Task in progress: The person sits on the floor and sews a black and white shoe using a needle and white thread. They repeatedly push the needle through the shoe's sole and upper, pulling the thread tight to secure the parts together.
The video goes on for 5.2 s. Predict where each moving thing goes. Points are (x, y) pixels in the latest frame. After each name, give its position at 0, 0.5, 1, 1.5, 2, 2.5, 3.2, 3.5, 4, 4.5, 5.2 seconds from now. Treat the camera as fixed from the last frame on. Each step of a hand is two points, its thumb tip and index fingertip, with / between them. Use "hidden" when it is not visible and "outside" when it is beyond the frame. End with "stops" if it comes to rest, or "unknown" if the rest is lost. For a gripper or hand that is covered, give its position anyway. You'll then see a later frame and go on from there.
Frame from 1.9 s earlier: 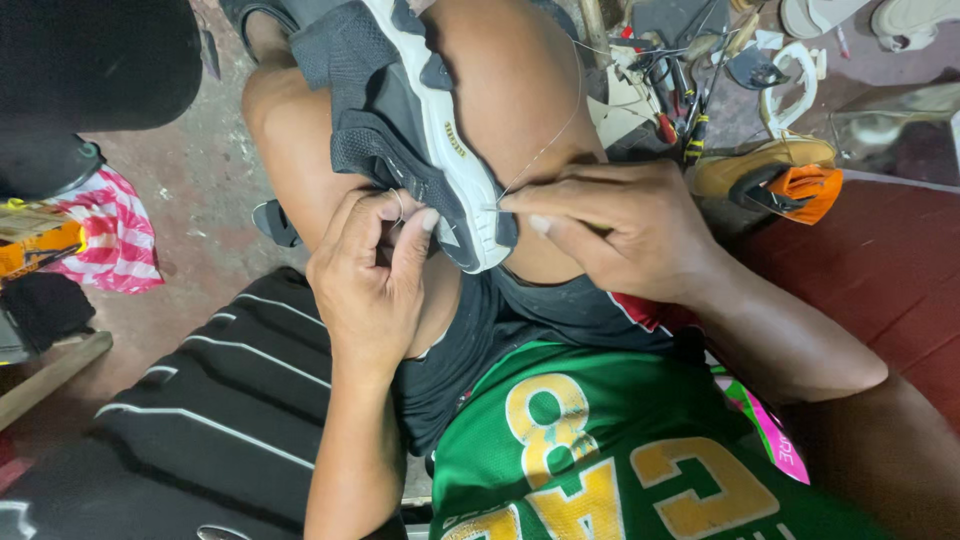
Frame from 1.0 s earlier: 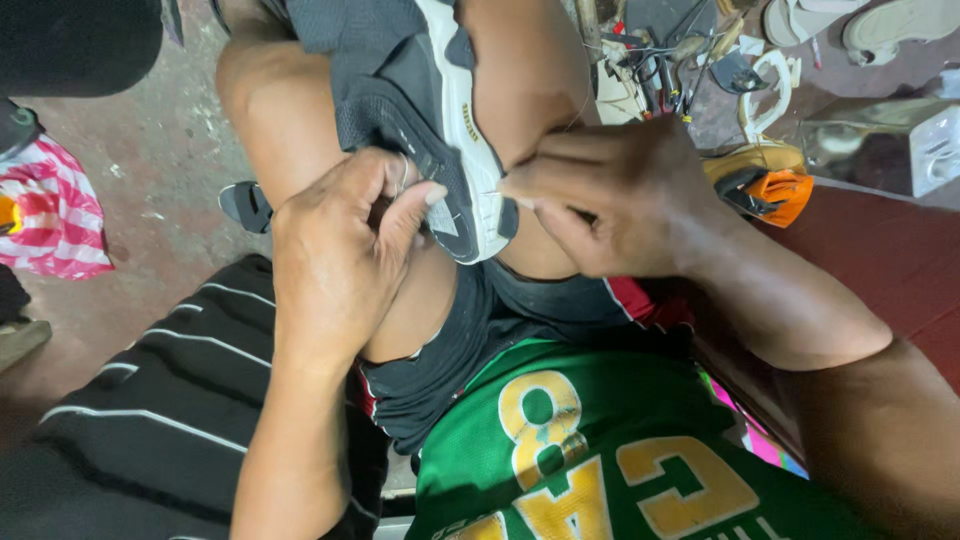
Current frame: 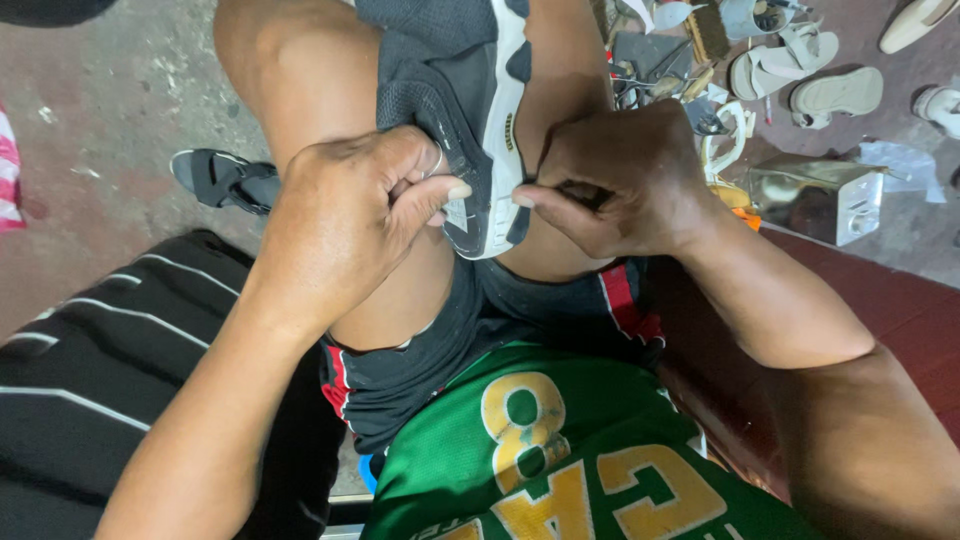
black and white sandal: (458, 102) (457, 108) (464, 108) (471, 98) (466, 79) (447, 78) (462, 90) (461, 93) (456, 101) (458, 104) (460, 112)
wooden-handled sewing awl: (567, 192) (559, 186) (549, 197) (553, 182) hidden hidden (566, 161) (578, 167) (572, 170) (557, 177) (560, 177)
white thread: (438, 159) (429, 162) (430, 162) (440, 149) (321, 230) (279, 249) (289, 229) (287, 232) (420, 253) (465, 208) (463, 202)
left hand: (460, 188)/(421, 184) (457, 186)/(413, 187) (452, 185)/(414, 183) (458, 167)/(421, 171) (217, 221)/(223, 222) (490, 216)/(450, 166) (504, 210)/(454, 171) (491, 227)/(418, 170) (350, 266)/(371, 271) (439, 211)/(449, 190) (444, 211)/(449, 197)
right hand: (514, 199)/(561, 195) (499, 199)/(557, 193) (495, 201)/(553, 200) (496, 184)/(552, 175) (558, 141)/(596, 136) (541, 145)/(574, 146) (516, 165)/(565, 160) (522, 164)/(566, 166) (544, 188)/(561, 172) (535, 197)/(543, 180) (530, 201)/(542, 181)

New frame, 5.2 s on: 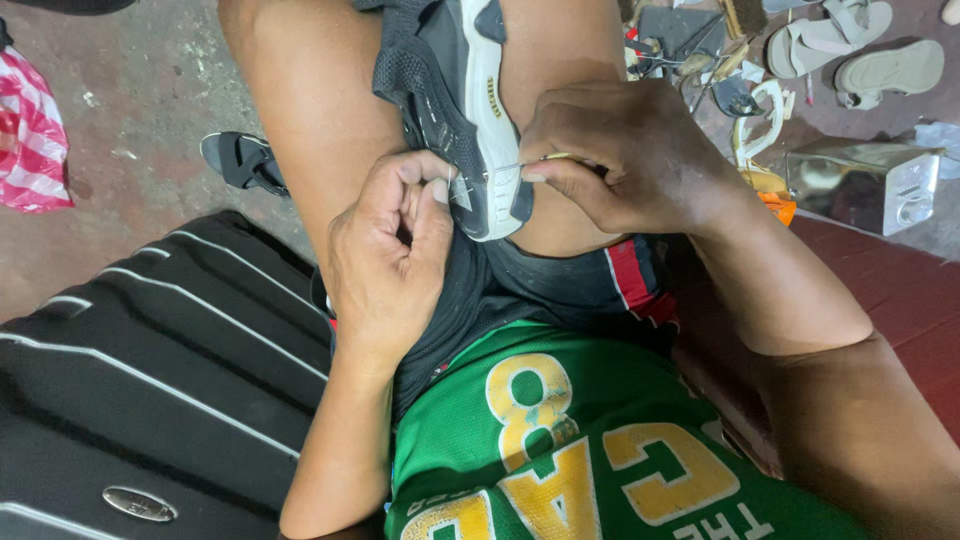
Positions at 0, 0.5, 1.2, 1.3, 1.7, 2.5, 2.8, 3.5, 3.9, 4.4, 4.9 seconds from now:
black and white sandal: (453, 90) (463, 86) (451, 84) (451, 76) (440, 56) (454, 41) (450, 40) (439, 39) (454, 45) (454, 57) (454, 67)
wooden-handled sewing awl: (552, 156) (527, 164) (542, 154) (544, 150) (568, 157) (620, 171) (641, 177) (598, 193) (579, 200) (564, 176) (555, 169)
white thread: (456, 180) (469, 184) (479, 182) (481, 180) (522, 159) (522, 179) (554, 192) (562, 149) (540, 210) (526, 177) (450, 191)
left hand: (436, 188)/(442, 175) (459, 188)/(446, 183) (466, 186)/(454, 183) (467, 186)/(454, 180) (502, 198)/(440, 169) (504, 188)/(505, 166) (498, 201)/(500, 122) (546, 227)/(487, 94) (543, 227)/(481, 101) (447, 182)/(430, 145) (429, 207)/(413, 205)
right hand: (522, 180)/(534, 160) (522, 172)/(545, 164) (504, 191)/(577, 147) (504, 190)/(582, 145) (547, 173)/(629, 139) (544, 236)/(560, 157) (583, 204)/(598, 190) (839, 84)/(839, 58) (615, 185)/(595, 165) (512, 237)/(523, 138) (483, 218)/(504, 121)

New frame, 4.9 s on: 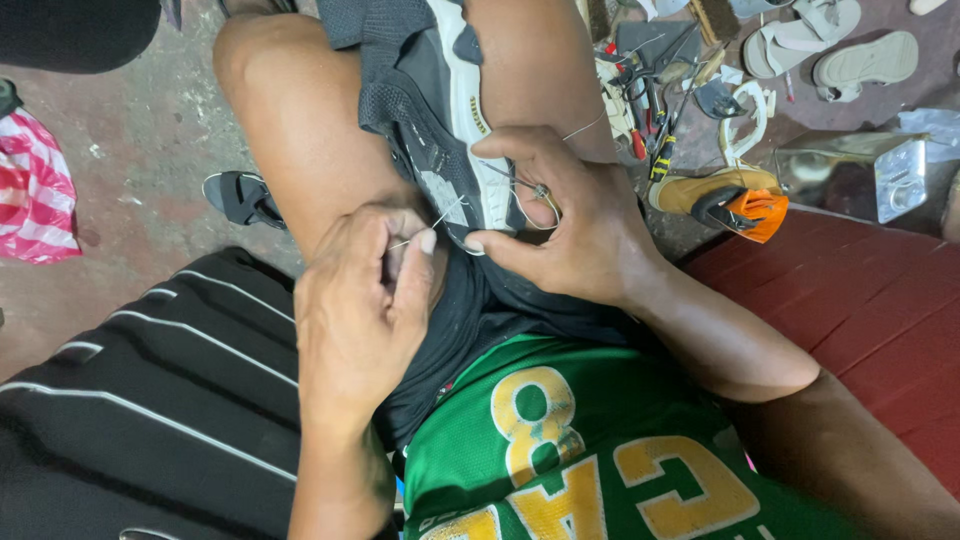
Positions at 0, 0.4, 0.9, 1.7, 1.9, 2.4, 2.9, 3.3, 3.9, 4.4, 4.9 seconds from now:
wooden-handled sewing awl: (540, 191) (531, 199) (527, 200) hidden hidden hidden (537, 186) (546, 195) (558, 209) (559, 204) (552, 202)
white thread: (438, 222) (430, 210) (349, 231) (377, 182) (386, 170) (397, 165) (394, 185) (406, 196) (404, 192) (287, 149) (287, 149)
left hand: (419, 239)/(404, 238) (425, 227)/(401, 225) (279, 237)/(254, 251) (403, 217)/(392, 241) (418, 249)/(398, 254) (469, 230)/(423, 238) (434, 248)/(407, 271) (352, 207)/(309, 138) (460, 228)/(428, 140) (454, 215)/(426, 190) (421, 185)/(410, 97)
right hand: (474, 243)/(485, 149) (458, 243)/(479, 157) (456, 244)/(486, 145) (485, 264)/(510, 148) (502, 244)/(535, 165) (561, 167)/(560, 201) (496, 177)/(526, 192) (598, 144)/(588, 179) (564, 211)/(536, 192) (558, 207)/(527, 183) (553, 203)/(530, 178)

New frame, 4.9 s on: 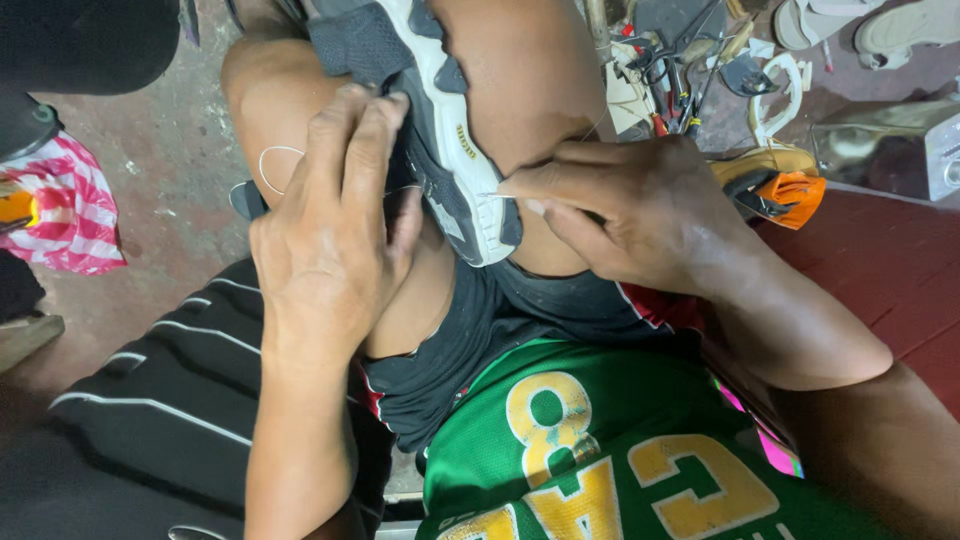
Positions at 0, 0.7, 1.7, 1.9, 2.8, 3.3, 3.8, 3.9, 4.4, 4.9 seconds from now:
black and white sandal: (427, 117) (424, 143) (424, 111) (426, 114) (427, 119) (432, 124) (434, 148) (434, 146) (435, 151) (430, 170)
wooden-handled sewing awl: (540, 204) (536, 169) (524, 129) (528, 126) (563, 201) (555, 185) (555, 174) (556, 172) (553, 172) (542, 185)
left hand: (412, 192)/(390, 109) (450, 203)/(396, 161) (483, 226)/(451, 188) (482, 221)/(438, 190) (479, 232)/(435, 195) (486, 235)/(442, 203) (486, 254)/(439, 224) (485, 255)/(438, 224) (476, 259)/(429, 223) (461, 275)/(414, 232)
right hand: (542, 205)/(517, 182) (480, 214)/(461, 123) (479, 150)/(466, 121) (517, 153)/(496, 119) (578, 202)/(534, 185) (550, 194)/(548, 185) (530, 199)/(573, 193) (529, 199)/(580, 192) (502, 209)/(561, 202) (496, 215)/(545, 200)

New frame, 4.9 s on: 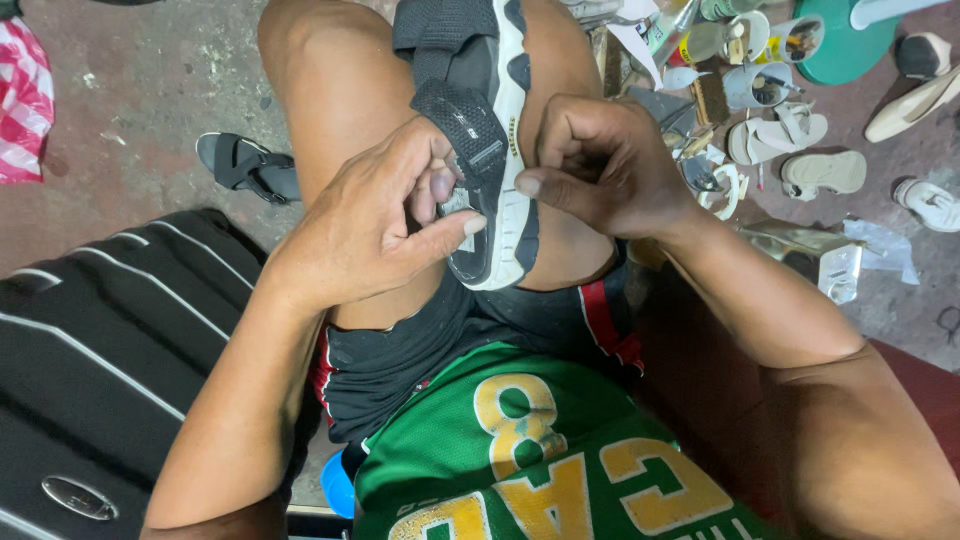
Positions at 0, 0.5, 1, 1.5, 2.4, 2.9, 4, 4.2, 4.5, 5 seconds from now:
black and white sandal: (473, 127) (466, 140) (472, 128) (497, 98) (504, 118) (499, 106) (487, 102) (485, 103) (493, 103) (494, 102)
wooden-handled sewing awl: (570, 168) (563, 189) (556, 188) (572, 131) (600, 133) (609, 137) (612, 137) (631, 107) (609, 188) (595, 183)
white thread: hidden hidden hidden (453, 157) (500, 223) (485, 160) (561, 142) (561, 171) (600, 146) (600, 146)
left hand: (475, 233)/(441, 180) (470, 242)/(435, 192) (471, 234)/(434, 188) (445, 190)/(409, 128) (453, 241)/(477, 260) (524, 191)/(491, 150) (492, 181)/(477, 168) (486, 192)/(485, 155) (497, 196)/(490, 153) (498, 188)/(493, 152)
right hand: (519, 187)/(568, 183) (508, 201)/(560, 195) (501, 194)/(552, 189) (573, 124)/(603, 131) (584, 136)/(609, 134) (554, 160)/(582, 151) (553, 189)/(630, 145) (603, 152)/(626, 128) (616, 194)/(596, 170) (622, 198)/(593, 173)

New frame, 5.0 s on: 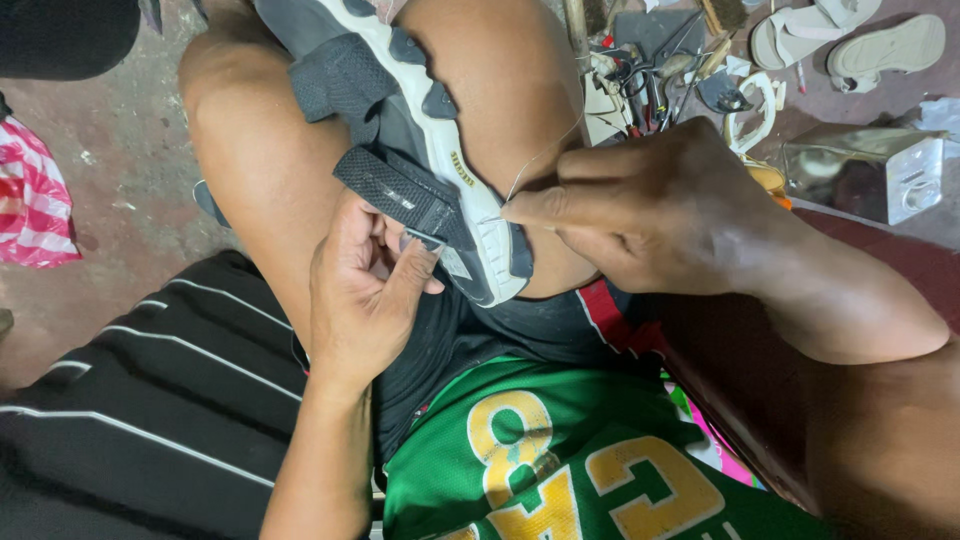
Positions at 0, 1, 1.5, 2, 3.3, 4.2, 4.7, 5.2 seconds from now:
black and white sandal: (405, 150) (413, 172) (415, 187) (413, 194) (434, 161) (418, 168) (405, 179) (400, 177)
wooden-handled sewing awl: (525, 220) (538, 190) (531, 201) (532, 216) hidden hidden (534, 185) (528, 199)
white thread: (537, 158) hidden hidden hidden (403, 247) (273, 295) (423, 252) hidden
left hand: (434, 237)/(418, 201) (430, 242)/(426, 206) (431, 249)/(420, 217) (430, 254)/(421, 225) (382, 272)/(385, 249) (400, 311)/(309, 231) (467, 292)/(397, 251) (468, 290)/(396, 252)
right hand: (561, 226)/(517, 213) (512, 216)/(550, 210) (494, 235)/(549, 225) (487, 246)/(538, 228) (518, 184)/(561, 176) (506, 171)/(532, 172) (485, 216)/(535, 208) (472, 226)/(526, 214)

